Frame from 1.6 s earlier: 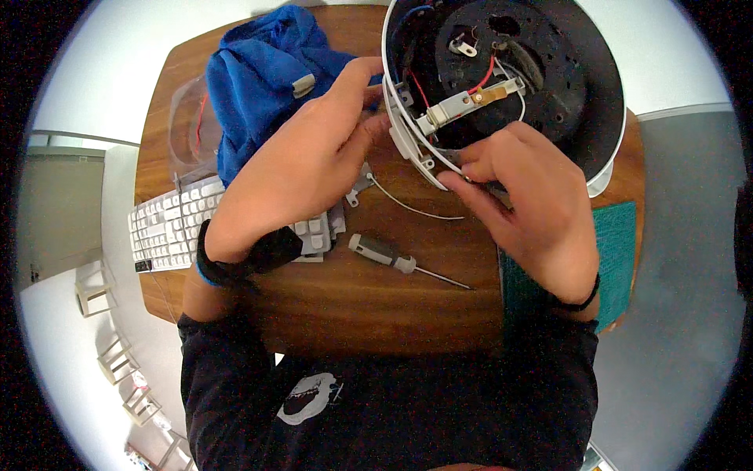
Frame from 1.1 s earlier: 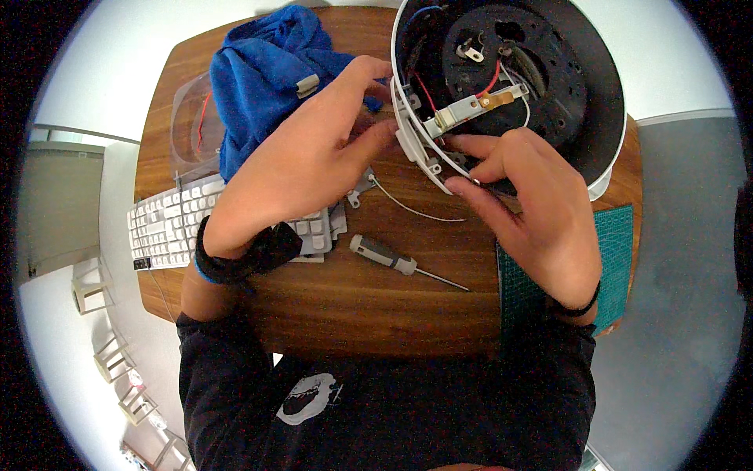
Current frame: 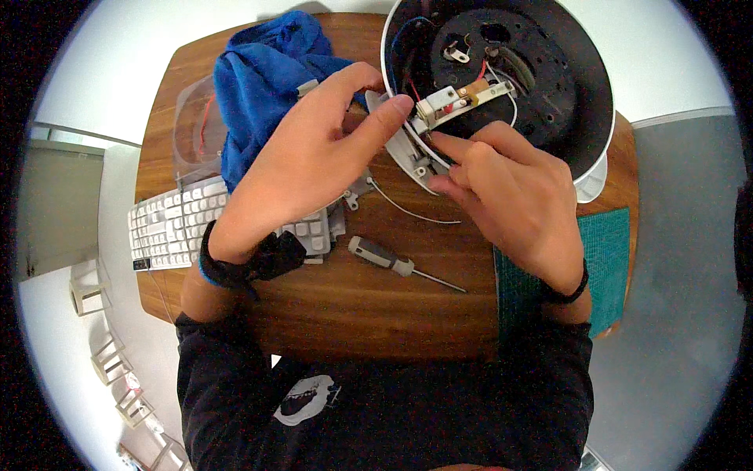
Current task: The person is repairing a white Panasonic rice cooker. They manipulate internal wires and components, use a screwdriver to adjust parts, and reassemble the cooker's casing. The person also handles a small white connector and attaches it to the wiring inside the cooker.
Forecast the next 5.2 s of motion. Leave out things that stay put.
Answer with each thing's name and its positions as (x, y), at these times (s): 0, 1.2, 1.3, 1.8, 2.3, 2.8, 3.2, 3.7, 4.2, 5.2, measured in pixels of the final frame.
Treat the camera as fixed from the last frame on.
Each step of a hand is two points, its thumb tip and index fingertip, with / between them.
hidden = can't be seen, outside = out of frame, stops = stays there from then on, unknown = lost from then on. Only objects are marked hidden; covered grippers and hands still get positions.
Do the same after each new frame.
white floral rice cooker body: (499, 82) (511, 79) (510, 78) (507, 79) (506, 77) (501, 76) (500, 76) (505, 75) (504, 75) (475, 54)
white plastic control panel: (402, 147) (427, 136) (426, 136) (427, 139) (424, 142) (419, 137) (414, 134) (419, 136) (425, 136) (406, 124)
left hand: (404, 109)/(399, 99) (411, 131)/(425, 85) (414, 126)/(426, 86) (417, 124)/(420, 89) (405, 115)/(395, 108) (415, 134)/(400, 122) (419, 145)/(399, 121) (425, 129)/(401, 116) (434, 128)/(408, 120) (410, 112)/(375, 110)
right hand: (446, 183)/(443, 153) (471, 180)/(490, 162) (471, 178)/(490, 160) (474, 179)/(491, 159) (466, 184)/(481, 162) (447, 180)/(470, 161) (450, 185)/(475, 176) (458, 192)/(473, 173) (544, 134)/(562, 125) (545, 81)/(563, 84)

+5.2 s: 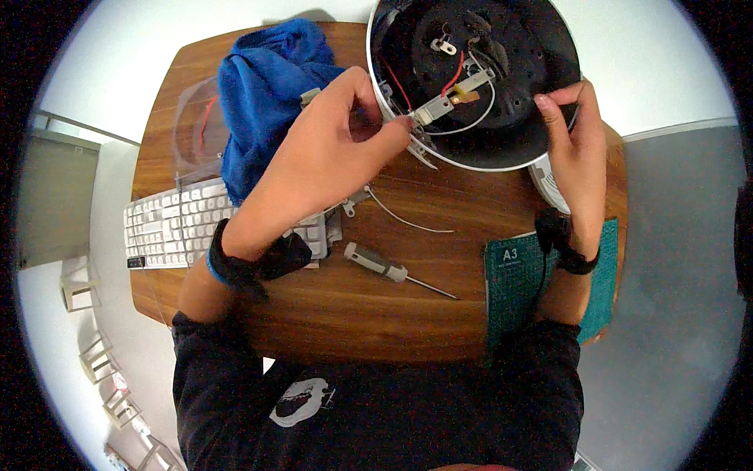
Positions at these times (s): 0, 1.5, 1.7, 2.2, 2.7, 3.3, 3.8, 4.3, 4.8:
white floral rice cooker body: (474, 71) (502, 99) (508, 101) (503, 113) (502, 121) (489, 115) (491, 123) (496, 123) (499, 128)
white plastic control panel: (406, 135) (405, 138) (409, 139) (397, 135) (399, 118) (377, 122) (384, 129) (391, 137) (399, 143)
left hand: (411, 125)/(377, 121) (410, 143)/(384, 127) (411, 147)/(388, 130) (395, 146)/(389, 124) (394, 137)/(398, 106) (397, 148)/(392, 106) (395, 154)/(406, 105) (395, 160)/(401, 110) (392, 178)/(404, 119)
right hand: (539, 97)/(556, 101) (462, 176)/(477, 161) (462, 183)/(477, 166) (445, 199)/(464, 184) (431, 192)/(442, 172) (450, 180)/(448, 162) (443, 201)/(431, 173) (452, 200)/(445, 188) (451, 193)/(447, 180)

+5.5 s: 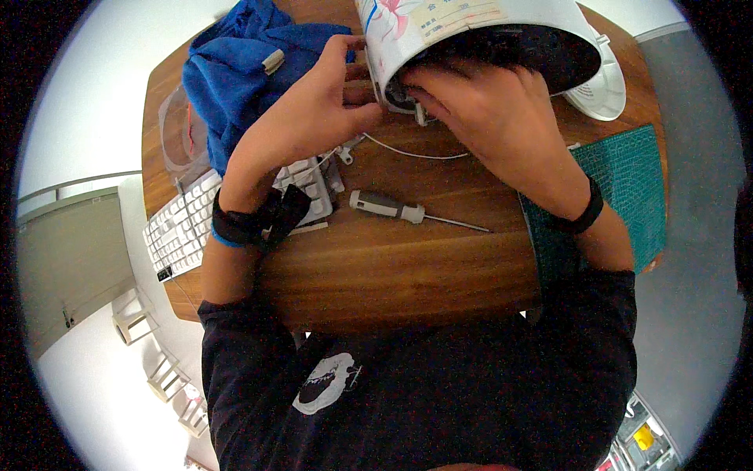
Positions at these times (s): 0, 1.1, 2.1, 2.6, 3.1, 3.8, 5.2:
white floral rice cooker body: (480, 33) (476, 43) (480, 45) (473, 48) (474, 48) (474, 47) (481, 47)
white plastic control panel: (375, 82) (373, 78) (384, 78) (378, 82) (380, 83) (395, 85) (397, 93)
left hand: (374, 108)/(378, 52) (391, 111)/(390, 51) (404, 111)/(392, 52) (385, 110)/(372, 52) (381, 105)/(373, 49) (397, 109)/(381, 51) (406, 104)/(391, 64)
right hand: (435, 96)/(421, 80) (430, 104)/(409, 91) (436, 102)/(432, 87) (433, 95)/(432, 90) (432, 102)/(424, 94) (436, 99)/(442, 92) (443, 105)/(440, 96)

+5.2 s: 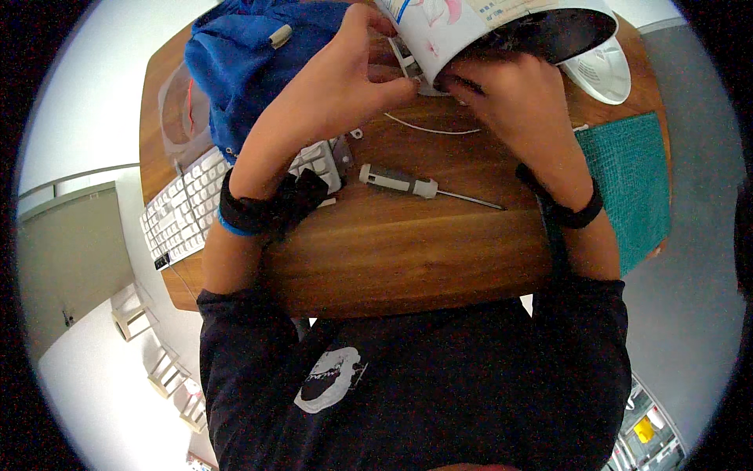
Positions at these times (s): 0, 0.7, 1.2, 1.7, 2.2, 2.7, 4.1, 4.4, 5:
white floral rice cooker body: (494, 24) (470, 33) (453, 29) (447, 23) (440, 21) (440, 22) (438, 18) (442, 14) (445, 12)
left hand: (419, 76)/(403, 37) (411, 88)/(415, 59) (405, 91)/(410, 67) (408, 92)/(405, 73) (413, 99)/(402, 81) (415, 98)/(406, 80) (416, 95)/(408, 64) (417, 94)/(412, 60) (412, 88)/(401, 55)
right hand: (455, 80)/(452, 71) (460, 79)/(461, 67) (447, 89)/(447, 71) (467, 79)/(472, 80) (458, 81)/(455, 73) (465, 85)/(474, 93) (466, 80)/(470, 86) stops

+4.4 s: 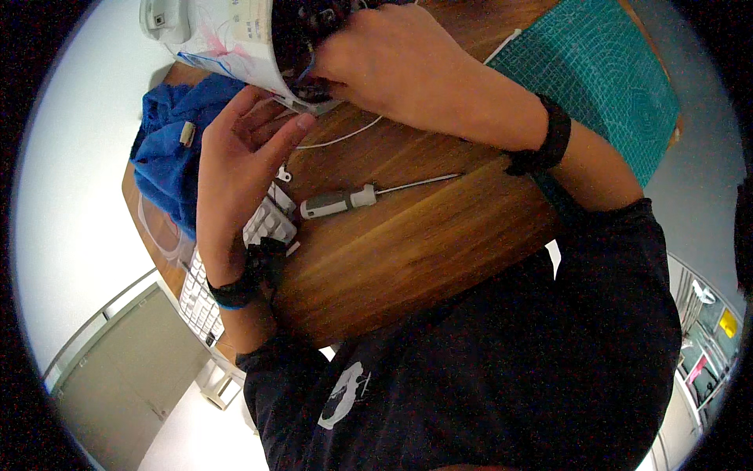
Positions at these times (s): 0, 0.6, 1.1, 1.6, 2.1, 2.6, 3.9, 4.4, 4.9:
white floral rice cooker body: (277, 35) (276, 32) (270, 34) (269, 31) (270, 29) (268, 27) (293, 34) (310, 26) (316, 18)
white plastic control panel: (295, 105) (295, 102) (290, 106) (289, 105) (289, 104) (284, 104) hidden (277, 100) (275, 98)
left hand: (307, 119)/(291, 88) (299, 117)/(275, 94) (298, 116)/(267, 91) (294, 116)/(267, 90) (295, 117)/(265, 92) (293, 114)/(263, 91) (299, 110)/(254, 92) (294, 109)/(253, 88) (291, 108)/(250, 87)
right hand: (341, 72)/(349, 72) (343, 75)/(351, 75) (339, 80)/(348, 77) (334, 84)/(344, 81) (336, 86)/(342, 81) (332, 84)/(341, 80) (322, 79)/(310, 75) (313, 87)/(318, 82) (308, 86)/(306, 78)

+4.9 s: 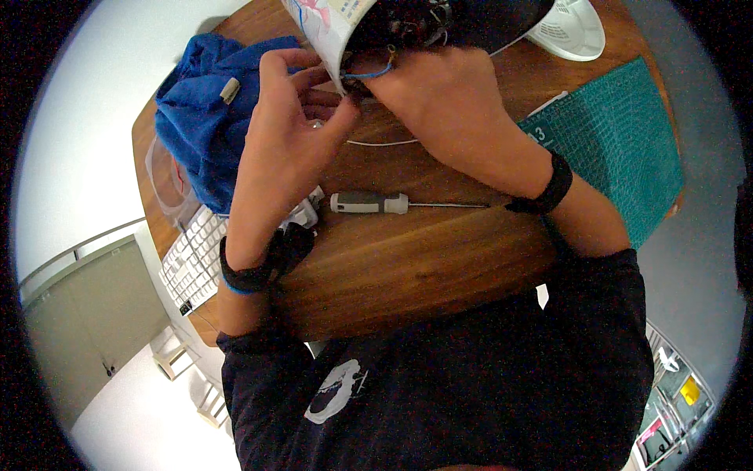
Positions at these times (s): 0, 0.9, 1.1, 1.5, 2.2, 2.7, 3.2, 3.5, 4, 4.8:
white floral rice cooker body: (406, 21) (417, 15) (419, 14) (419, 12) (428, 10) stops
white plastic control panel: (338, 82) (337, 76) (337, 77) (338, 77) (329, 70) stops
left hand: (351, 97)/(316, 63) (354, 95)/(313, 61) (355, 96)/(314, 61) (357, 95)/(313, 61) (350, 87)/(320, 48) (352, 80)/(318, 48) (343, 86)/(319, 48) stops
right hand: (377, 82)/(377, 74) (386, 75)/(364, 57) (383, 71)/(368, 52) (381, 76)/(368, 60) (390, 60)/(354, 49) (388, 58)/(367, 40) (376, 52)/(352, 33) (378, 53)/(358, 34) (373, 55)/(347, 36) (378, 56)/(354, 40)

